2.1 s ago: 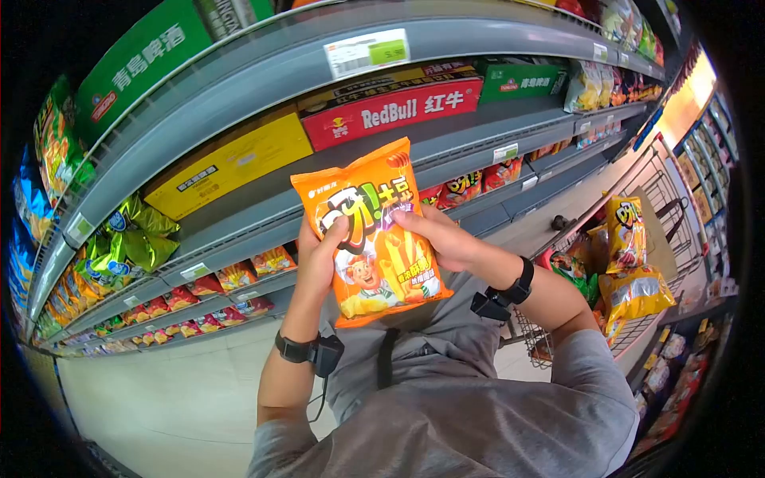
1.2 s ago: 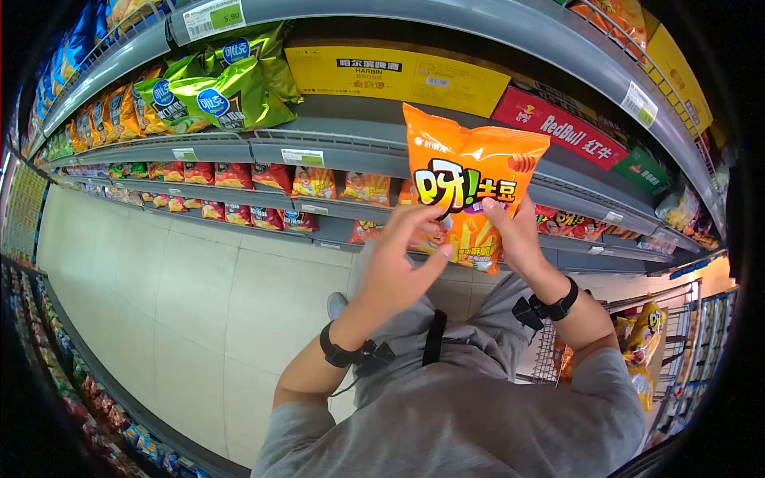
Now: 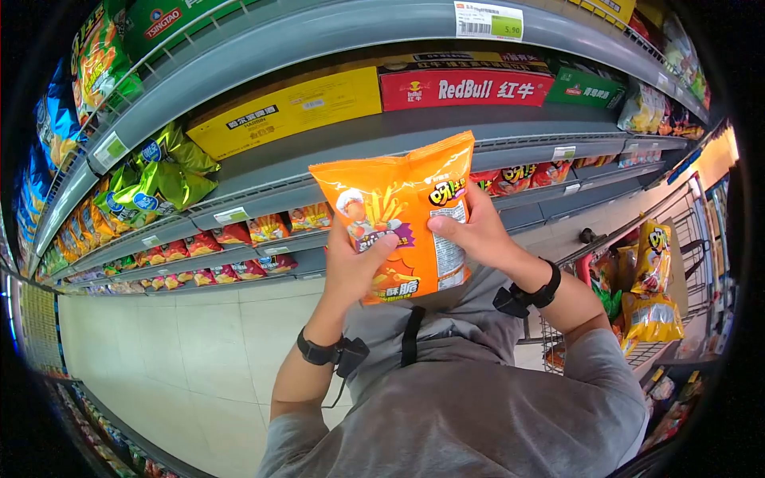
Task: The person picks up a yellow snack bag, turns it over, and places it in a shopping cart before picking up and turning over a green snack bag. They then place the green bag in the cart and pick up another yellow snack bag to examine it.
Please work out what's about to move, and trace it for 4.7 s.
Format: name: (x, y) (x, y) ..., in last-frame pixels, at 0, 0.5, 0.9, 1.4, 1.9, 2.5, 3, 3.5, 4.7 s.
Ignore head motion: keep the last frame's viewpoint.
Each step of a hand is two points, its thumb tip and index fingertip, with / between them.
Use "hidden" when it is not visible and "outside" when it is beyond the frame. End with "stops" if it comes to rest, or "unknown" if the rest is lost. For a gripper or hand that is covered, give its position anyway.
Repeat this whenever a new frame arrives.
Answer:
orange snack bag: (398, 221) (398, 208) (401, 208) (432, 162) (349, 195) (208, 157) (200, 146) (208, 152) (224, 145)
left hand: (393, 236)/(371, 205) (380, 217)/(372, 197) (383, 214)/(378, 196) (396, 238)/(371, 188) (340, 232)/(326, 199) (192, 185)/(169, 165) (187, 170)/(164, 150) (215, 185)/(185, 167) (613, 332)/(620, 330)
right hand: (430, 222)/(429, 179) (427, 210)/(413, 200) (430, 209)/(417, 199) (435, 210)/(455, 161) (419, 217)/(420, 177) (243, 191)/(233, 142) (222, 163)/(218, 121) (251, 187)/(244, 141) (632, 328)/(647, 336)

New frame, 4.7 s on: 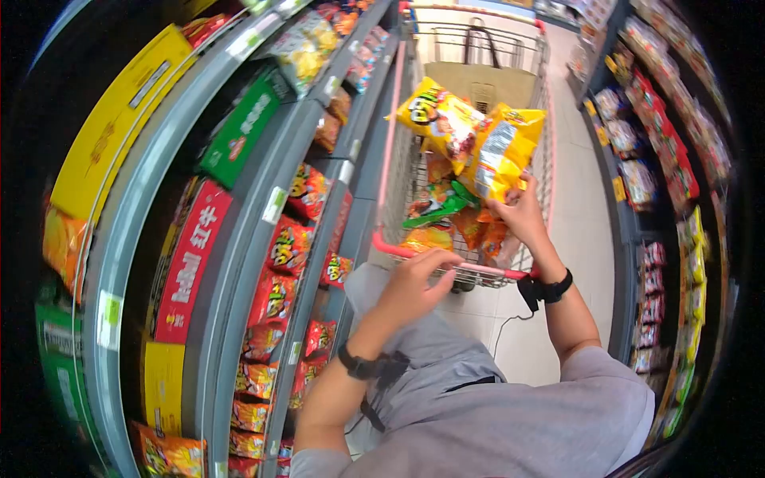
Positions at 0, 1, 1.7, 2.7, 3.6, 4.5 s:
yellow snack bag: (502, 152) (240, 346) (244, 352) (253, 351) (237, 338) (247, 368)
left hand: (451, 273)/(456, 260) (257, 362)/(256, 337) (253, 360)/(229, 352) (259, 359)/(235, 348) (267, 360)/(235, 347) (270, 386)/(228, 363)
right hand: (492, 201)/(517, 176) (342, 402)/(313, 396) (244, 344)/(237, 323) (255, 335)/(250, 324) (251, 331)/(240, 312) (250, 336)/(245, 333)

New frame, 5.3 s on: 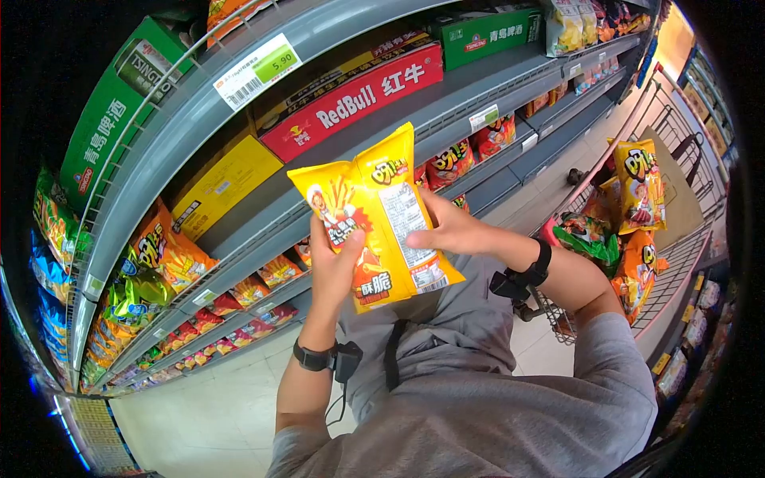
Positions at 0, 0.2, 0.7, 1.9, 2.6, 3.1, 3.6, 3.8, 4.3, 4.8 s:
yellow snack bag: (377, 219) (388, 214) (396, 199) (399, 187) (400, 188) (400, 189) (401, 188) (407, 160) (427, 114) (502, 28)
left hand: (361, 230)/(338, 205) (369, 236)/(350, 204) (375, 236)/(351, 197) (377, 252)/(353, 204) (378, 253)/(352, 204) (378, 254)/(353, 204) (381, 256)/(358, 207) (366, 237)/(337, 194) (443, 142)/(414, 103) (507, 54)/(491, 34)
right hand: (406, 234)/(392, 192) (408, 205)/(397, 190) (414, 195)/(400, 182) (420, 182)/(408, 173) (421, 183)/(408, 171) (420, 184)/(407, 170) (420, 185)/(408, 171) (424, 174)/(423, 144) (491, 161)/(498, 106) (553, 50)/(548, 25)

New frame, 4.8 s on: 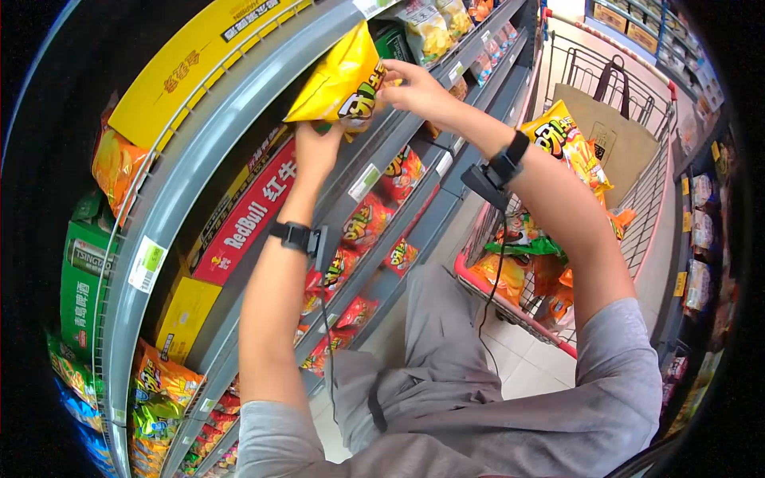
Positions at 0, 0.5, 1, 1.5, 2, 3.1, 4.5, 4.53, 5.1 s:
yellow snack bag: (343, 86) (368, 59) (376, 70) stops
green snack bag: (526, 239) (526, 239) (526, 239) (516, 238) (533, 229) (286, 335) (282, 310) (282, 310) (273, 314)
left hand: (345, 121)/(327, 106) (388, 106)/(367, 87) (406, 136)/(406, 111) (460, 285)/(470, 274) (355, 353)/(362, 341) (243, 386)/(227, 349) (248, 353)/(244, 328) (247, 354)/(242, 328) (252, 369)/(233, 337)
right hand: (379, 95)/(371, 65) (395, 68)/(392, 51) (472, 86)/(454, 70) (536, 261)/(531, 249) (502, 259)/(504, 249) (312, 420)/(309, 417) (260, 334)/(259, 315) (260, 335)/(259, 316) (266, 355)/(256, 317)

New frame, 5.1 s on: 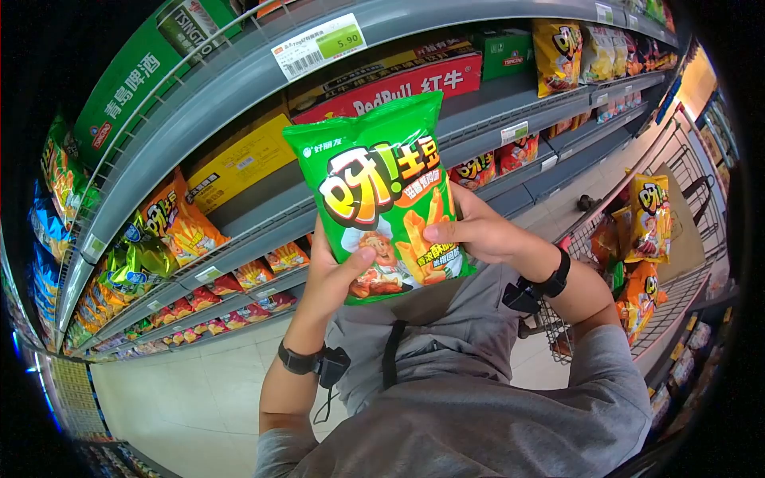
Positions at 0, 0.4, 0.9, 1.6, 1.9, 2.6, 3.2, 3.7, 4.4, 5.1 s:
green snack bag: (382, 201) (383, 200) (382, 201) (384, 181) (356, 205) (406, 205) (391, 205) (386, 215) (380, 208) (90, 191)
left hand: (373, 245)/(351, 198) (379, 253)/(351, 198) (379, 253)/(356, 202) (386, 254)/(342, 197) (368, 250)/(340, 209) (406, 270)/(355, 202) (378, 257)/(345, 204) (360, 233)/(353, 201) (357, 241)/(340, 204) (63, 265)/(54, 237)
right hand: (425, 232)/(407, 186) (432, 225)/(407, 191) (428, 220)/(405, 196) (417, 231)/(407, 176) (427, 220)/(422, 165) (422, 214)/(425, 181) (422, 239)/(409, 200) (418, 226)/(402, 193) (406, 240)/(404, 185) (89, 251)/(50, 192)

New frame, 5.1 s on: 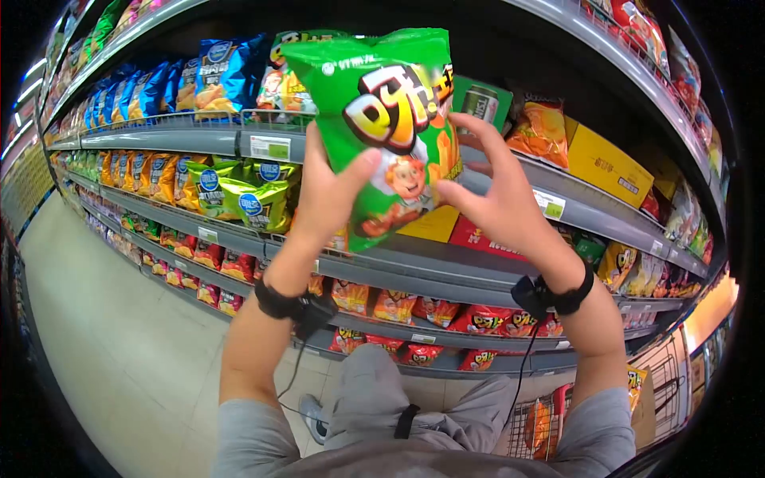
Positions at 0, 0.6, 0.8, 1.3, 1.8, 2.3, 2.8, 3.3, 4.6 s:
green snack bag: (385, 131) (399, 51) (396, 63) (396, 70) (396, 79) stops
yellow snack bag: (635, 387) (635, 387) (635, 387) (635, 387) (635, 387) (635, 387) (624, 394) (622, 390) (566, 319)
left hand: (378, 150)/(349, 114) (354, 52)/(323, 22) (376, 74)/(348, 47) (384, 97)/(381, 62) (400, 119)/(399, 87) (581, 392)/(626, 389) (656, 374)/(652, 428) (644, 364)/(653, 408) (550, 329)/(551, 300)
right hand: (446, 187)/(456, 122) (418, 118)/(422, 69) (414, 124)/(418, 70) (403, 110)/(414, 60) (427, 145)/(431, 110) (597, 337)/(594, 325) (630, 403)/(647, 403) (614, 400)/(638, 393) (576, 346)/(593, 305)

